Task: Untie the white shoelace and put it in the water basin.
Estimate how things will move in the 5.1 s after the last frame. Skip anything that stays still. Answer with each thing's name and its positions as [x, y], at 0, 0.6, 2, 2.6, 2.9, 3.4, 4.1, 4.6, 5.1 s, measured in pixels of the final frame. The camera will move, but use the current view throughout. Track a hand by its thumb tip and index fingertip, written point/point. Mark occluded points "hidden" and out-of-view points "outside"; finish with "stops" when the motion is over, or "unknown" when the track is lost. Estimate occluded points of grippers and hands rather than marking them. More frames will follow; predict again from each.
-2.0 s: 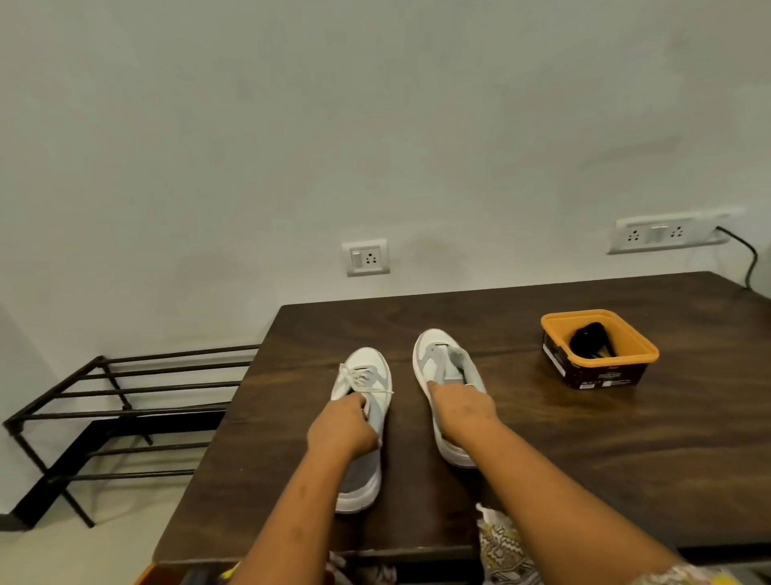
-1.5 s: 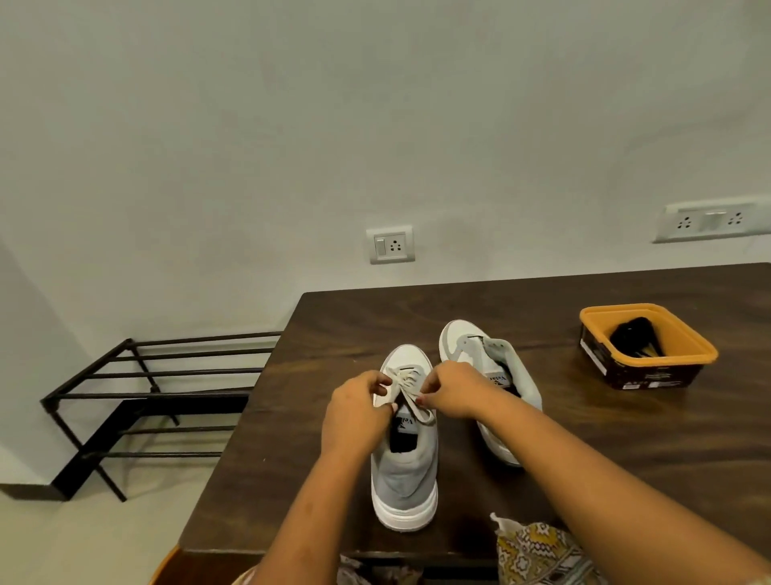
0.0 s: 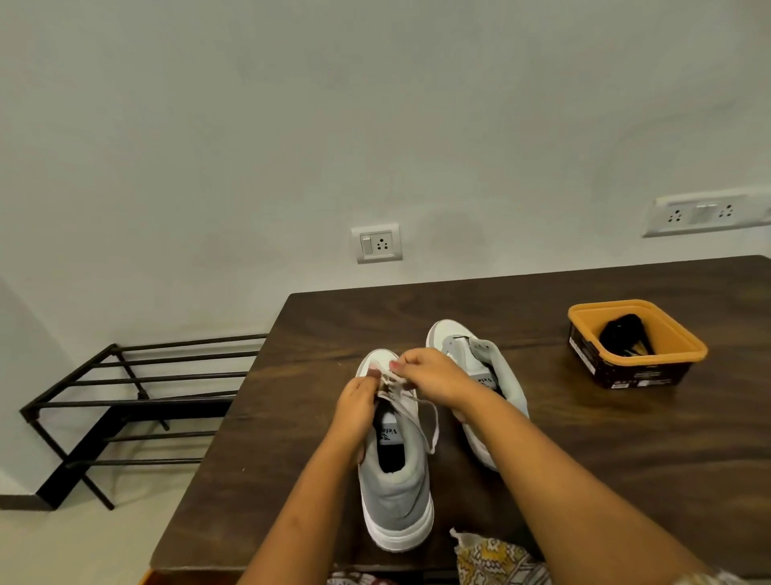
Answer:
white shoelace: [394, 388] [383, 394] [389, 389] [396, 393] [398, 389] [404, 390] [377, 388] [384, 391] [401, 374]
left hand: [375, 369]/[395, 386] [380, 404]/[387, 399] [292, 401]/[286, 410] [380, 401]/[385, 380] [370, 393]/[380, 379] [390, 399]/[388, 398] [297, 370]/[291, 351] [396, 422]/[392, 396] [382, 396]/[380, 386]
right hand: [386, 361]/[396, 381] [393, 386]/[379, 385] [427, 370]/[420, 373] [397, 416]/[400, 401] [412, 399]/[405, 398] [417, 398]/[406, 398] [419, 394]/[401, 387] [412, 390]/[398, 397] [426, 339]/[410, 351]

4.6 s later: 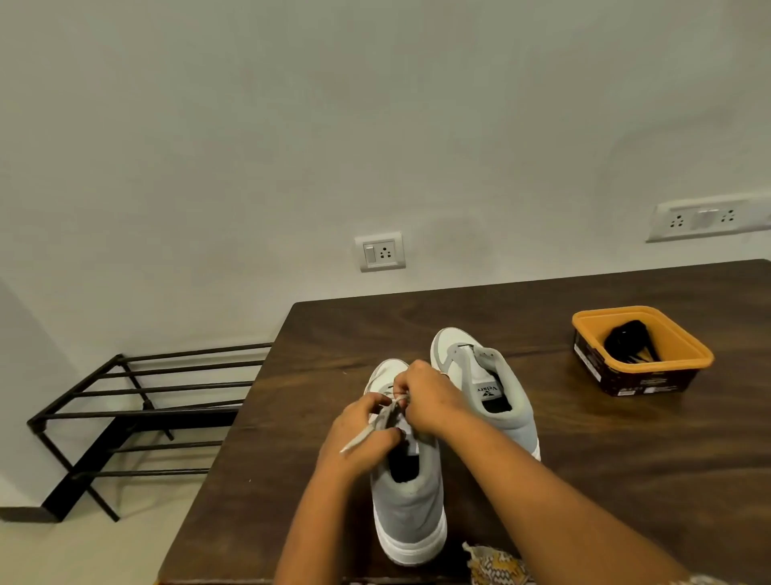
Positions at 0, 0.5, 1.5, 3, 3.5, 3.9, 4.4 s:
white shoelace: [390, 404] [404, 387] [406, 385] [403, 394] [394, 398] [380, 391] [370, 397]
left hand: [402, 432]/[397, 406] [387, 406]/[385, 396] [386, 399]/[390, 395] [388, 403]/[396, 392] [391, 407]/[393, 400] [309, 379]/[333, 382] [267, 365]/[274, 378]
right hand: [417, 400]/[403, 407] [430, 348]/[415, 361] [433, 330]/[416, 319] [407, 389]/[411, 378] [408, 401]/[407, 398] [414, 392]/[413, 393] [413, 388]/[404, 378]

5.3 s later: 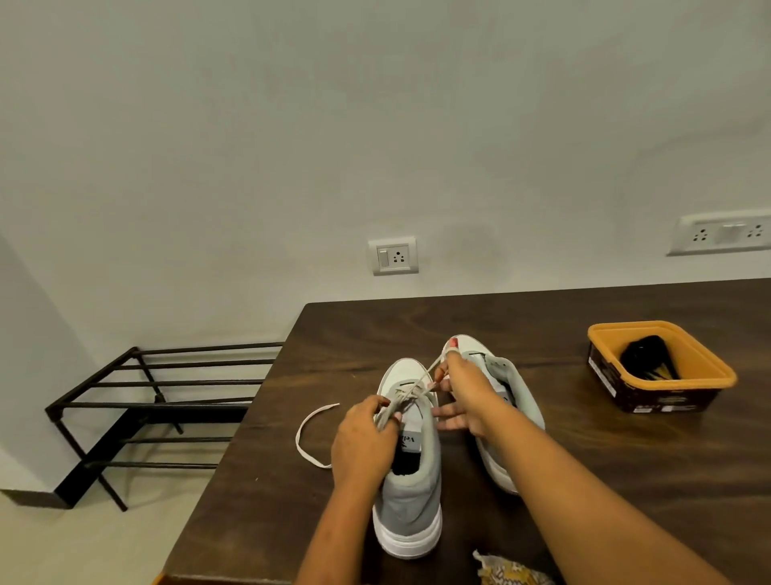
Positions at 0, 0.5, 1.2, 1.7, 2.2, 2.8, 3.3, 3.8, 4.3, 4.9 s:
white shoelace: [412, 390] [409, 385] [408, 392] [419, 394] [424, 393] [412, 394] [400, 389] [382, 388] [404, 395] [375, 407]
left hand: [395, 415]/[393, 400] [381, 406]/[392, 389] [381, 408]/[393, 395] [400, 397]/[400, 384] [408, 398]/[404, 382] [411, 403]/[412, 398] [391, 378]/[386, 388] [323, 373]/[325, 366] [402, 385]/[396, 389] [340, 374]/[340, 383]
right hand: [447, 342]/[430, 380] [437, 341]/[427, 360] [430, 380]/[429, 393] [443, 385]/[442, 386] [445, 416]/[449, 421] [418, 403]/[417, 405] [422, 392]/[430, 398] [429, 398]/[433, 397] [420, 397]/[423, 397] [440, 394]/[422, 372]

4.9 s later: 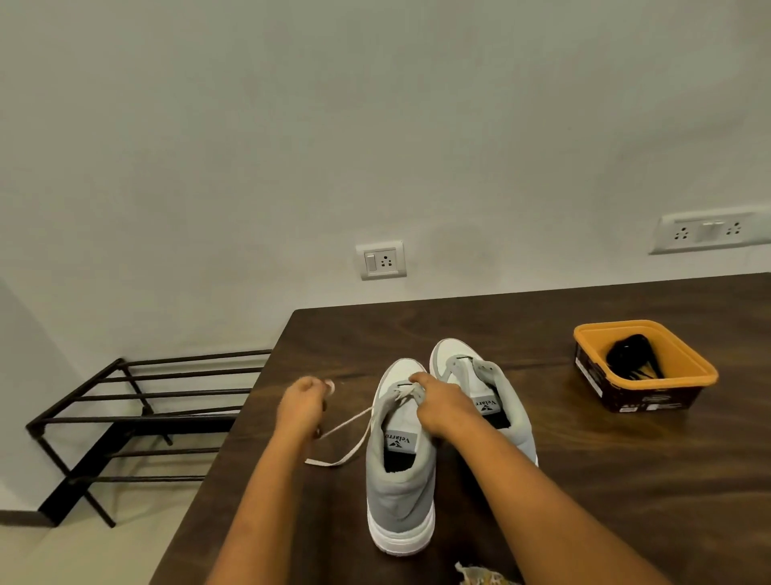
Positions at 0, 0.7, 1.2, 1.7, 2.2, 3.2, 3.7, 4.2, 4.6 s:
white shoelace: [363, 414] [404, 386] [404, 390] [406, 390] [405, 385] [414, 391] [377, 388] [370, 384] [365, 402]
left hand: [326, 381]/[326, 391] [377, 405]/[383, 392] [380, 408]/[390, 399] [378, 405]/[385, 396] [376, 403]/[384, 401] [411, 401]/[409, 396] [335, 352]/[364, 347] [361, 366]/[358, 379] [361, 386]/[342, 417]
right hand: [427, 399]/[409, 377] [413, 392]/[423, 389] [404, 381]/[410, 385] [405, 355]/[409, 374] [412, 348]/[402, 358] [420, 406]/[417, 386] [424, 390]/[425, 402] [432, 394]/[428, 399] [430, 392]/[407, 369]

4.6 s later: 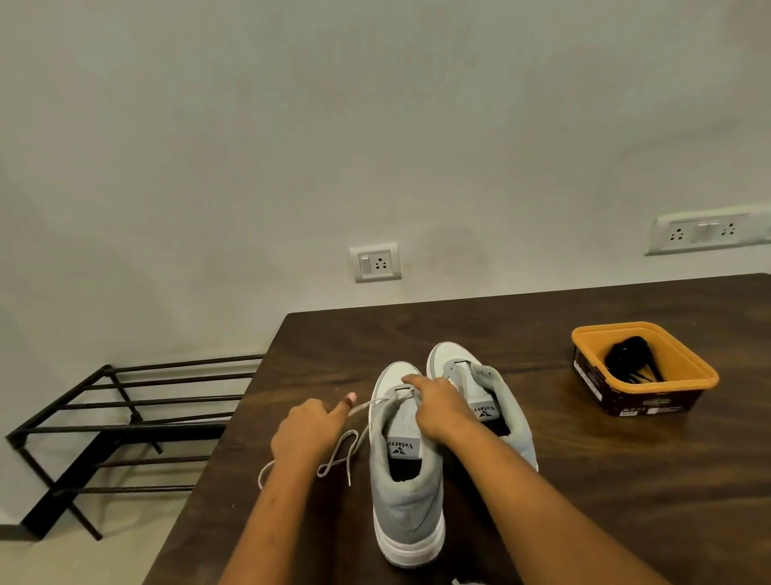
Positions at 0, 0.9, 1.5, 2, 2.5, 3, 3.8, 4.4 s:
white shoelace: [359, 410] [409, 384] [405, 388] [397, 379] [419, 390] [412, 396] [422, 387] [424, 379]
left hand: [354, 393]/[335, 425] [374, 410]/[385, 399] [376, 411]/[387, 401] [377, 406]/[386, 388] [375, 407]/[383, 383] [379, 407]/[389, 387] [379, 404]/[376, 376] [379, 402]/[380, 381]
right hand: [426, 399]/[402, 375] [428, 366]/[442, 375] [416, 386]/[415, 313] [398, 370]/[388, 377] [427, 344]/[415, 348] [424, 395]/[425, 402] [431, 359]/[425, 359] [431, 360]/[415, 360]

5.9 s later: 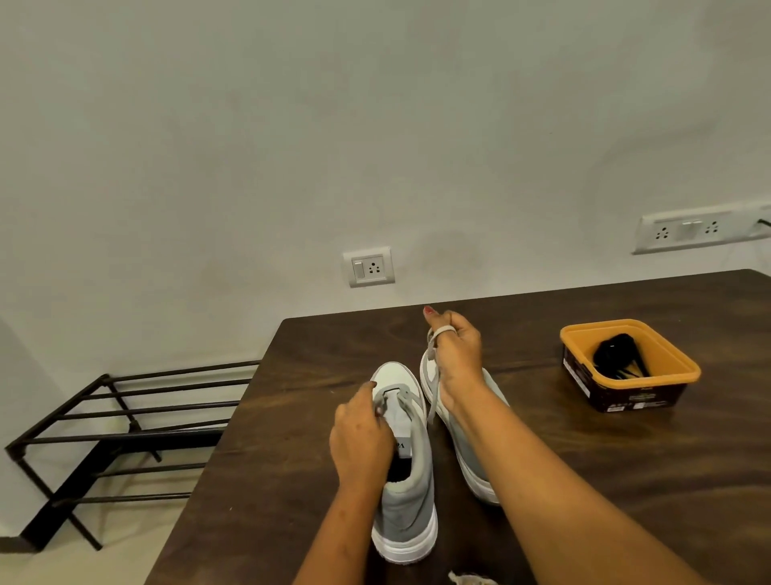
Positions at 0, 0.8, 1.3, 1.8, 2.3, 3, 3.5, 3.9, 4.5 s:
grey and white sneaker: [402, 462] [409, 436] [409, 436] [409, 436] [409, 436] [409, 436] [409, 436] [409, 436] [396, 447]
white shoelace: [434, 356] [273, 437] outside outside outside outside hidden hidden hidden
left hand: [373, 399]/[367, 375] [251, 416]/[298, 424] outside outside outside outside outside/[135, 556] [307, 477]/[311, 436] [434, 457]/[403, 421]
right hand: [425, 312]/[441, 336] [262, 387]/[263, 400] outside outside outside outside outside [319, 491]/[282, 460] [470, 439]/[466, 423]

